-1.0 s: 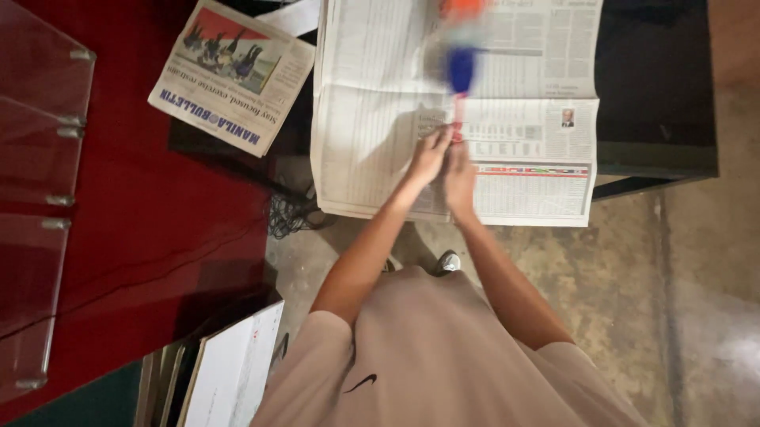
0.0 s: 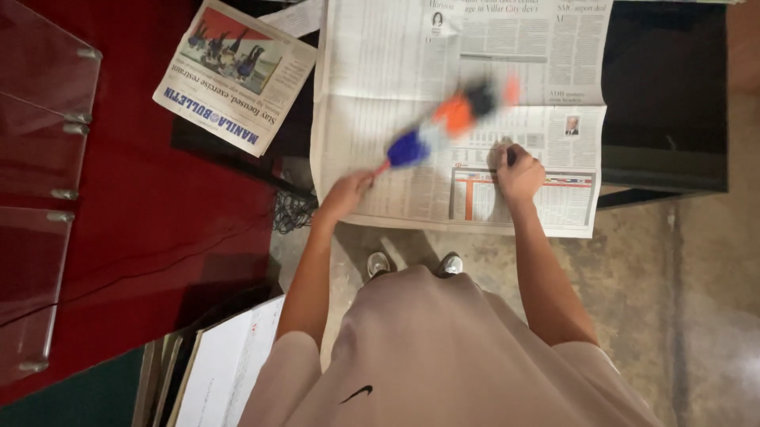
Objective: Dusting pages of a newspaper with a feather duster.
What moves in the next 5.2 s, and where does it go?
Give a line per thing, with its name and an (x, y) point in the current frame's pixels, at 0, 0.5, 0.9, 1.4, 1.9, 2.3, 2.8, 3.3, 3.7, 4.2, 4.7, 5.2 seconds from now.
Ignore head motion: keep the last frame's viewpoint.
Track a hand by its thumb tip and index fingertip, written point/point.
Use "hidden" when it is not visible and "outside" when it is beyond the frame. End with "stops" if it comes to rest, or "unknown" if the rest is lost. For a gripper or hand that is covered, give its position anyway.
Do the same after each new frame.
multicolored feather duster: (437, 128) (403, 151) (337, 87) (416, 50) (443, 104) (452, 146) (590, 107) (573, 62) (631, 34) (652, 28) (631, 23) (550, 41)
page of open newspaper: (531, 107) (531, 107) (531, 107) (531, 107) (531, 107) (531, 107) (531, 107) (531, 107) (531, 107) (520, 87) (509, 96) (376, 98)
left hand: (366, 173)/(370, 166) (365, 227)/(364, 216) (379, 169)/(385, 169) (402, 132)/(409, 117) (380, 129)/(375, 98) (391, 121)/(384, 90) (404, 122)/(395, 93) (509, 220)/(521, 202) (526, 201)/(526, 191) (518, 187)/(516, 187) (466, 141)/(461, 145) (336, 171)/(330, 165)
right hand: (503, 147)/(507, 151) (499, 137)/(504, 137) (464, 144)/(462, 149) (453, 148)/(451, 149) (498, 187)/(501, 184) (513, 219)/(516, 215) (585, 204)/(582, 207) (568, 152)/(559, 160) (606, 136)/(595, 145) (623, 129)/(610, 138) (610, 120)/(595, 130) (554, 126)/(541, 127)

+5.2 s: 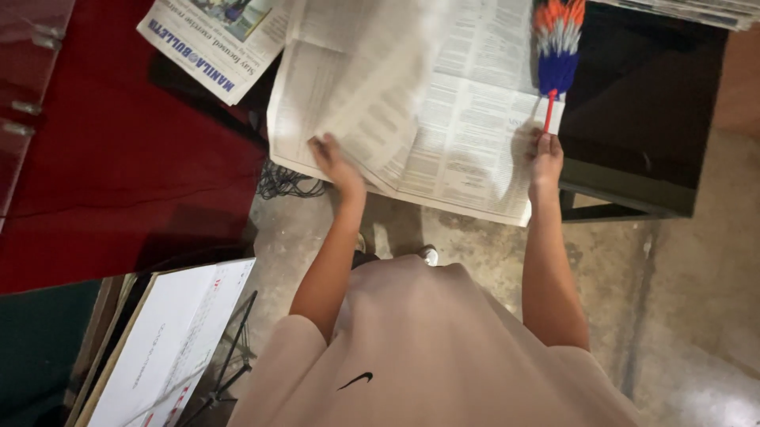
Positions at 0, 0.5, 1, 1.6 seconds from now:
multicolored feather duster: (557, 45) (562, 57) (481, 38) (465, 80)
page of open newspaper: (380, 65) (355, 70) (370, 78) (370, 78)
left hand: (326, 138)/(321, 132) (302, 170)/(298, 177) (413, 134)/(420, 126) (407, 131)/(405, 128)
right hand: (547, 131)/(534, 131) (543, 139)/(533, 140) (454, 140)/(438, 154) (494, 142)/(484, 148)

